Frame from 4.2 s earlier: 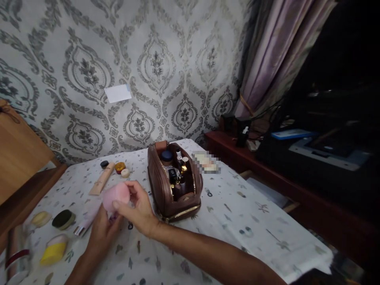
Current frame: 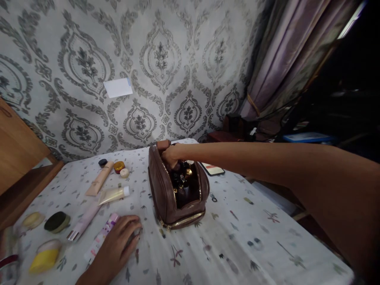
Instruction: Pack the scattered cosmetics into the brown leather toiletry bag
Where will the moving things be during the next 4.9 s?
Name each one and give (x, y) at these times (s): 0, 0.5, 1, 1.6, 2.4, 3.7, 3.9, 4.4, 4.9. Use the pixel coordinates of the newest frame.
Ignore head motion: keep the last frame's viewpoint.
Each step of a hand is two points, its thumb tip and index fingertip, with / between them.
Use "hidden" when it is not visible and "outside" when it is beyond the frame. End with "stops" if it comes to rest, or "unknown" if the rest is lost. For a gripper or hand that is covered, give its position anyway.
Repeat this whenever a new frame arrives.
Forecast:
beige tube with white cap: (115, 194) (115, 194) (115, 194) (115, 194) (109, 198) (90, 208) stops
pale pink tube with silver cap: (85, 219) (85, 219) (85, 219) (85, 219) (88, 209) (77, 211) (74, 214) (66, 223) (66, 223)
long peach tube: (100, 179) (100, 179) (100, 179) (100, 179) (100, 179) (100, 179) (100, 179) (101, 175) (86, 182)
left hand: (138, 235)/(143, 227) (137, 234)/(143, 227) (136, 235)/(143, 228) (131, 233)/(137, 229) (86, 217)/(90, 212) (81, 219)/(78, 219) (86, 210)/(87, 207) (95, 185)/(93, 180) (83, 187)/(84, 181)

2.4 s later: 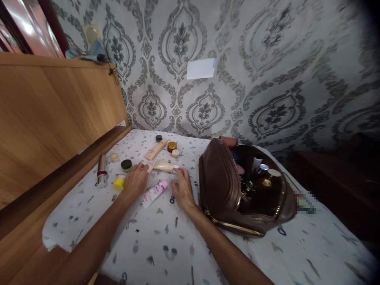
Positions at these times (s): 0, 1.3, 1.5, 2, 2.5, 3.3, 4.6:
red jar with gold lid: (172, 146) (172, 146) (172, 146) (172, 146) (172, 146) (169, 146) (168, 178)
pale pink tube with silver cap: (149, 168) (144, 165) (142, 166) (137, 169) stops
long peach tube: (156, 150) (156, 150) (156, 150) (158, 147) (148, 147) (143, 151) (143, 151)
left hand: (146, 172)/(148, 171) (144, 172)/(141, 171) (150, 168)/(148, 166) (153, 153)/(152, 149) (146, 150)/(146, 146) (170, 150)/(172, 145) (167, 183)/(170, 170)
right hand: (174, 181)/(172, 169) (171, 178)/(167, 173) (171, 178)/(167, 173) (171, 178)/(167, 175) (171, 179)/(166, 176) (171, 179)/(166, 177) (164, 184)/(167, 170)

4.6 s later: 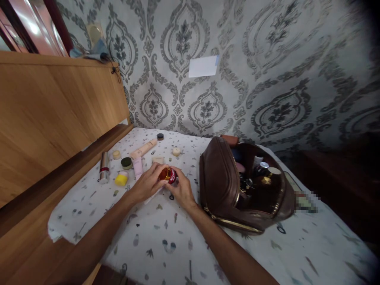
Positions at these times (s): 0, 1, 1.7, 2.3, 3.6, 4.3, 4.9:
red jar with gold lid: (169, 175) (168, 175) (169, 176) (174, 174) (257, 150) (216, 185) (254, 145)
left hand: (167, 179)/(171, 167) (167, 180)/(167, 165) (169, 181)/(167, 166) (166, 179)/(166, 166) (165, 175)/(165, 171) (206, 178)/(214, 178) (211, 205)/(212, 188)
right hand: (164, 181)/(168, 167) (164, 181)/(169, 168) (164, 183)/(168, 167) (167, 179)/(174, 167) (264, 154)/(259, 142) (211, 196)/(214, 166) (259, 155)/(257, 135)

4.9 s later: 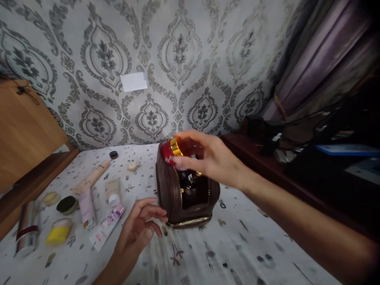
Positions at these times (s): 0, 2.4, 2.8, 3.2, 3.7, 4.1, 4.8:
red jar with gold lid: (173, 150) (182, 156) stops
left hand: (149, 225)/(155, 201) (161, 225)/(169, 221) (156, 220)/(163, 216) (132, 201)/(139, 197) (109, 188)/(113, 186) (106, 188)/(109, 184) (63, 232)/(56, 224)
right hand: (172, 161)/(169, 143) (184, 157)/(177, 154) (160, 165)/(163, 170) (112, 246)/(131, 261) (119, 237)/(136, 245) stops

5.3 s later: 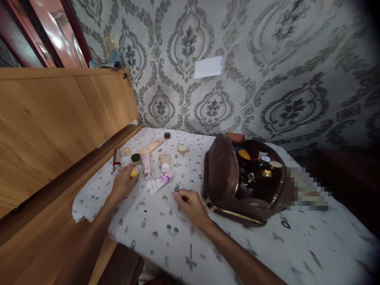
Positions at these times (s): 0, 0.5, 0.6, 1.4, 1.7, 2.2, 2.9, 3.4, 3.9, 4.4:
pink and white patterned tube: (160, 182) (160, 182) (160, 182) (169, 178) (173, 186) (171, 190) (169, 194) stops
left hand: (136, 175)/(136, 166) (149, 171)/(153, 166) (155, 173)/(158, 170) (172, 180)/(171, 173) (177, 185)/(177, 177) (172, 180)/(173, 180) (153, 166)/(148, 160) (152, 164)/(147, 159) (165, 165)/(160, 161) (164, 162)/(162, 159)
right hand: (173, 193)/(183, 206) (173, 193)/(183, 206) (173, 193)/(183, 206) (177, 192)/(183, 202) (175, 192)/(176, 184) (177, 188)/(181, 175) (176, 191)/(176, 184) (176, 190)/(175, 185) (177, 189)/(175, 185) (179, 188)/(177, 182)

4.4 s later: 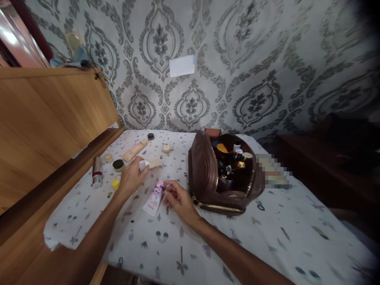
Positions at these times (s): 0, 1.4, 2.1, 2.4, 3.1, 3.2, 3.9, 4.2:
beige tube with white cap: (150, 165) (232, 129) (236, 133) (228, 144) (227, 151) stops
pink and white patterned tube: (154, 198) (163, 199) stops
left hand: (147, 166)/(145, 163) (165, 180)/(164, 176) (167, 182)/(166, 178) stops
right hand: (164, 191)/(162, 185) (237, 120)/(239, 111) (238, 125)/(241, 116) (230, 141)/(228, 135) (227, 155)/(225, 149) (227, 155)/(224, 148) (226, 149)/(226, 149) (226, 148)/(219, 146)

